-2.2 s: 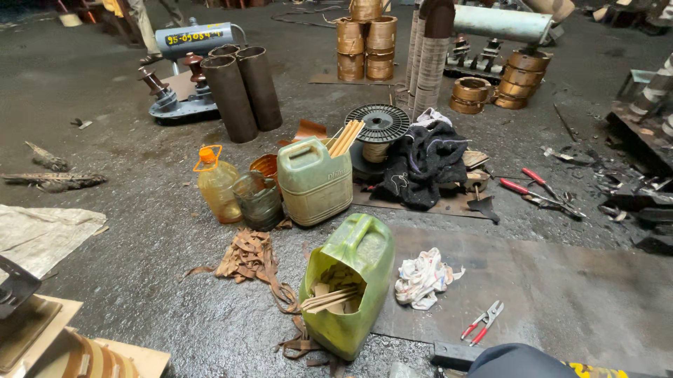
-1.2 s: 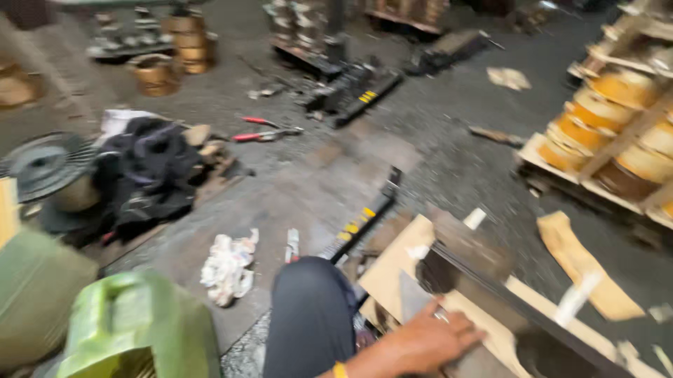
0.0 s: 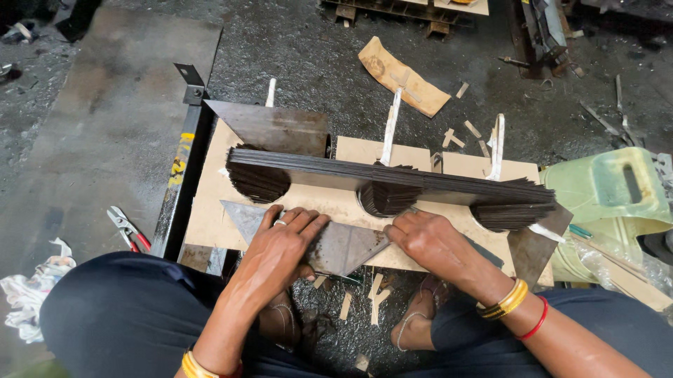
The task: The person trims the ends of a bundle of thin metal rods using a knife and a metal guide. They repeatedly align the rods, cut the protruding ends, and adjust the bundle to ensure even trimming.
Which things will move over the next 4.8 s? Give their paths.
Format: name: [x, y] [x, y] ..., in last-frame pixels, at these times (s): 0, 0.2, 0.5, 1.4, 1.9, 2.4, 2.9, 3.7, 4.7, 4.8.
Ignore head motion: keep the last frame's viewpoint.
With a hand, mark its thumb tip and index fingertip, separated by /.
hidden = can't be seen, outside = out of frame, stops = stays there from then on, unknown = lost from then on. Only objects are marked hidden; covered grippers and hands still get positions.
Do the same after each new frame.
knife with dark handle: [482, 251] [482, 251] [482, 251] [471, 227] [444, 224] [434, 210] [421, 244] [447, 236] [450, 228] [450, 228]
thin trapezoid steel sheet: [316, 242] [317, 241] [318, 239] [299, 179] [308, 175] [335, 178] [340, 177] [350, 169] [297, 169] [297, 169]
left hand: [307, 276]/[325, 212] [307, 277]/[326, 211] [323, 252]/[319, 213] [284, 193]/[304, 167] [301, 179]/[308, 156] [319, 182]/[337, 158] [347, 196]/[367, 165] [352, 178]/[368, 161] [234, 159]/[235, 150] [229, 158]/[230, 149]
right hand: [403, 240]/[398, 236] [405, 238]/[401, 232] [407, 235]/[404, 226] [483, 259]/[481, 235] [489, 259]/[465, 225] [439, 246]/[443, 214] [438, 258]/[436, 248] [467, 248]/[456, 228] [358, 181]/[354, 166] [355, 180]/[352, 165]

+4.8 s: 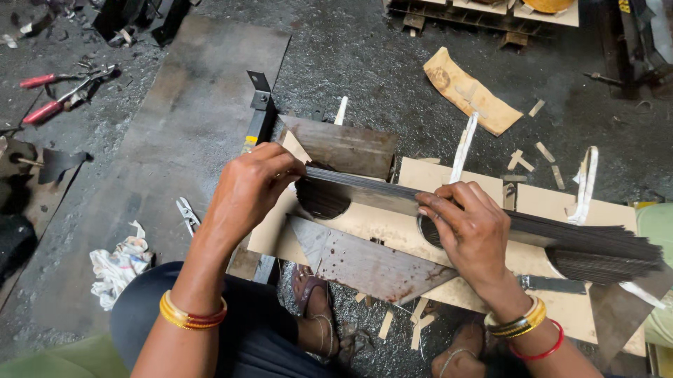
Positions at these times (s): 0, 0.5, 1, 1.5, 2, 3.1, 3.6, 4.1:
knife with dark handle: [532, 282] [532, 282] [518, 282] [542, 291] hidden [347, 220] [353, 219] [511, 276]
left hand: [298, 178]/[300, 169] [290, 174]/[292, 166] [289, 175]/[291, 167] [288, 177]/[290, 168] [285, 174]/[289, 168] [279, 176]/[287, 169] [275, 177]/[288, 166] [273, 174]/[287, 164]
right hand: [422, 211]/[421, 196] [416, 215]/[418, 191] [533, 292]/[529, 264] [542, 306]/[536, 280] [409, 215]/[381, 195] [365, 252]/[356, 223] [371, 241]/[362, 222] [535, 293]/[525, 271]

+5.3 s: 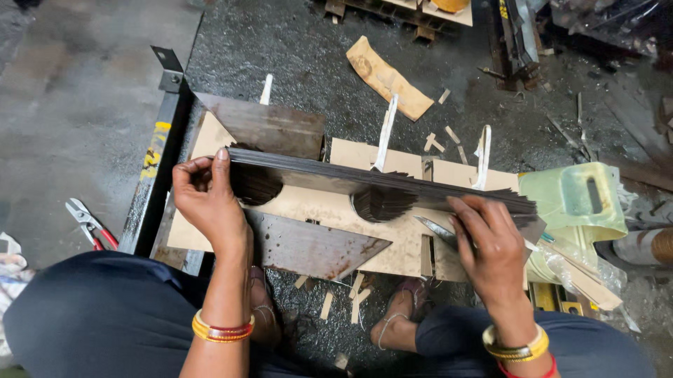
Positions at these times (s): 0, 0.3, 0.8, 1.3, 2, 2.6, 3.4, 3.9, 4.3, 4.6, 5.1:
knife with dark handle: [448, 237] [475, 252] stops
left hand: [221, 152]/[212, 165] [226, 155]/[213, 168] [236, 161]/[209, 168] [242, 162]/[215, 170] [241, 165]/[214, 173] [238, 166]/[216, 177] [248, 160]/[228, 166] [247, 164]/[227, 172] [234, 164]/[212, 171] [229, 165]/[211, 171] [234, 163]/[214, 164]
right hand: [455, 222]/[453, 201] [417, 204]/[403, 184] [421, 200]/[413, 194] [421, 203]/[417, 199] [416, 199]/[413, 197] [416, 213]/[409, 207] [415, 209]/[411, 192] [418, 216]/[411, 197] [438, 214]/[436, 186] [442, 217]/[447, 193] [432, 219]/[424, 200]

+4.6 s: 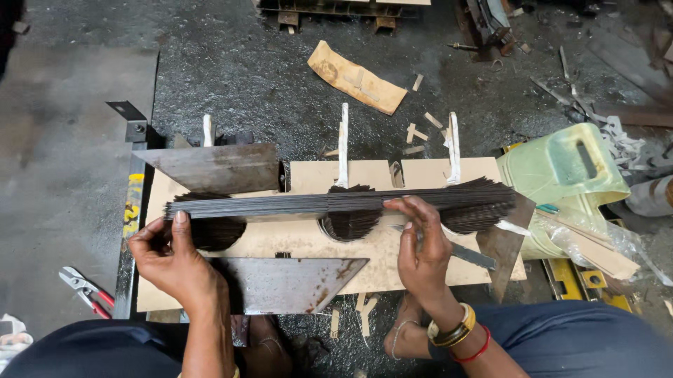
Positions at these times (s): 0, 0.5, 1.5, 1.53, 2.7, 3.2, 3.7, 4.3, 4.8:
thin trapezoid steel sheet: [286, 283] [286, 283] [285, 266] [287, 264] [332, 134] [297, 145] [265, 164] [241, 211] [260, 209]
left hand: [182, 214]/[165, 225] [184, 212]/[165, 217] [216, 257]/[219, 251] [217, 255]/[217, 250] [299, 266]/[249, 200] [300, 271]/[249, 200] [274, 251]/[231, 209] [191, 224]/[178, 194] [189, 222]/[183, 199]
right hand: [412, 222]/[409, 197] [401, 227]/[385, 210] [297, 303]/[299, 240] [298, 303]/[300, 240] [343, 166]/[342, 142] [320, 171]/[319, 152] [302, 182]/[289, 159] [297, 205]/[261, 187] [330, 200]/[326, 195]

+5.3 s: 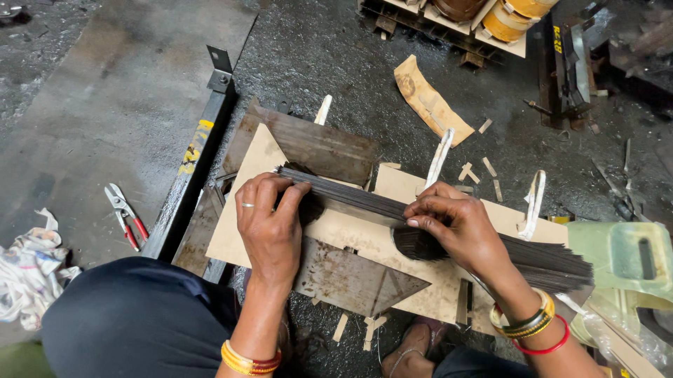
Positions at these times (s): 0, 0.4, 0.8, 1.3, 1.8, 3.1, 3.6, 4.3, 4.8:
knife with dark handle: [483, 287] [483, 287] [483, 287] [483, 287] [483, 287] [482, 288] [484, 317] [508, 287] [514, 269]
thin trapezoid steel sheet: [342, 278] [342, 278] [342, 278] [348, 283] [348, 283] [394, 176] [391, 178] [386, 173] [397, 177]
left hand: [297, 197]/[303, 183] [299, 195]/[298, 186] [334, 259]/[349, 213] [327, 311]/[352, 248] [326, 310]/[352, 248] [344, 197]/[337, 173] [346, 205]/[338, 185] [345, 201]/[337, 182] [353, 203]/[346, 184]
right hand: [413, 222]/[410, 213] [411, 222]/[413, 213] [411, 267]/[414, 252] [430, 292]/[408, 267] [429, 297]/[409, 270] [485, 304]/[495, 274] [526, 362]/[523, 327] [525, 300]/[524, 289] [526, 273]/[527, 277]

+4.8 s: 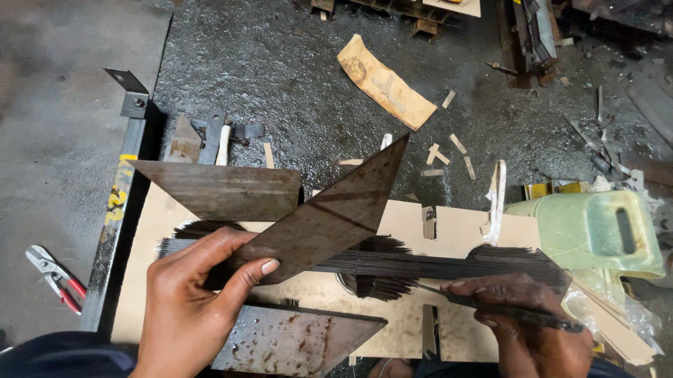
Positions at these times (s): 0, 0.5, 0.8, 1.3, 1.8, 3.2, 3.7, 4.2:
knife with dark handle: [475, 302] [446, 305] [409, 320] [421, 321] [475, 305] [610, 319] [587, 350] [588, 356]
thin trapezoid steel sheet: [316, 226] [328, 219] [335, 225] [508, 275] [511, 278] [498, 284] hidden hidden
left hand: [269, 264]/[258, 240] [275, 259]/[265, 236] [276, 264]/[267, 242] [415, 282]/[427, 266] [434, 277]/[454, 264] [437, 280]/[469, 260] [438, 289]/[474, 268] [440, 292]/[478, 270]
right hand: [490, 305]/[490, 312] [453, 324]/[447, 315] [426, 365]/[416, 337] [414, 352]/[422, 331] [461, 298]/[457, 291] [590, 313]/[580, 301] [596, 363]/[579, 338] [600, 366]/[581, 341]

